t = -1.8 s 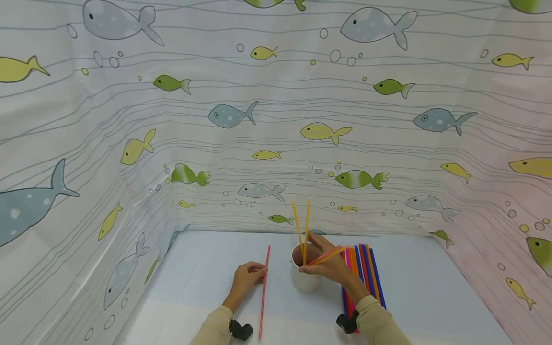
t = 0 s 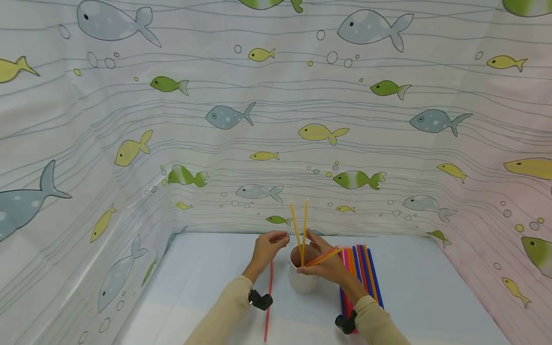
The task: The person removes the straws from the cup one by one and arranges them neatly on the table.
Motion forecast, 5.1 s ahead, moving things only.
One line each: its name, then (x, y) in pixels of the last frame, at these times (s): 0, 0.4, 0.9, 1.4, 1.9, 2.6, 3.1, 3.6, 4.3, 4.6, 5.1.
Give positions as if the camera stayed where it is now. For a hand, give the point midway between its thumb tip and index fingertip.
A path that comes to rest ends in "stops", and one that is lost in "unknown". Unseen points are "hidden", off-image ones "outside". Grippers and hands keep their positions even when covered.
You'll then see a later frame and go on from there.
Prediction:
yellow straw: (297, 233) (297, 233) (297, 234) (295, 232) (291, 227) (267, 221) (257, 247) (254, 276) (257, 290) stops
left hand: (283, 238) (288, 236) (292, 236) (292, 232) (284, 221) (259, 211) (250, 233) (251, 259) (254, 272) stops

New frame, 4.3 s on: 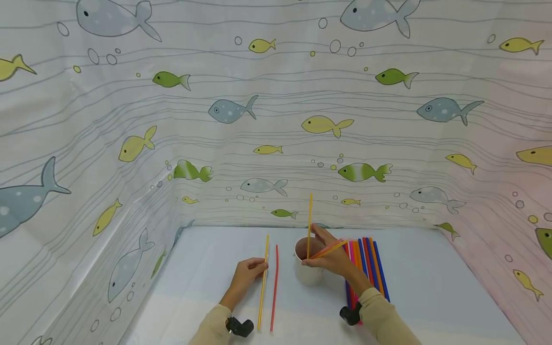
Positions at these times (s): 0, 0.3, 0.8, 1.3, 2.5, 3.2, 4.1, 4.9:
red straw: (323, 251) (323, 251) (323, 251) (323, 251) (323, 251) (327, 250) (326, 249) (315, 228)
left hand: (261, 265) (261, 266) (261, 267) (258, 270) (309, 246) (317, 253) (317, 254) (309, 233)

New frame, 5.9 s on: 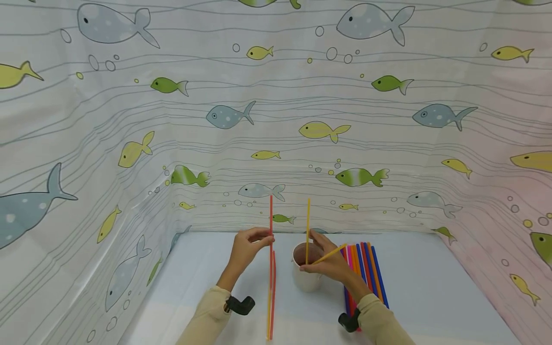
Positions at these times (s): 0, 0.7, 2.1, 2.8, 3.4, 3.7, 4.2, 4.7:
red straw: (272, 240) (260, 277) (262, 294) stops
yellow straw: (326, 257) (326, 257) (326, 257) (326, 257) (328, 255) (327, 255) (323, 243) (302, 223)
left hand: (266, 237) (255, 266) (257, 278) (293, 254) (317, 257) (317, 259) (315, 245) (295, 226)

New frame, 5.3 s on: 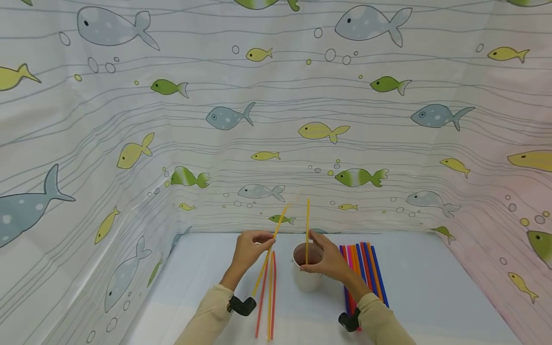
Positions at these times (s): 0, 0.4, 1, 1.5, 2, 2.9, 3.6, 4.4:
yellow straw: (270, 250) (260, 267) (256, 275) (253, 286) (252, 299) stops
yellow straw: (308, 232) (308, 232) (308, 232) (308, 232) (308, 232) (308, 232) (306, 231) (299, 221)
left hand: (268, 241) (259, 257) (253, 267) (250, 273) (250, 274) (283, 246) (300, 237) (295, 219)

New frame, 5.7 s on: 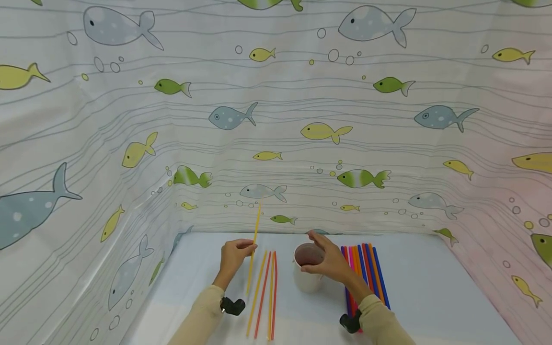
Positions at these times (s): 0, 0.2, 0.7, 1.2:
yellow straw: (254, 249) (251, 257) (249, 271) (247, 279)
left hand: (250, 245) (247, 253) (245, 263) (244, 272)

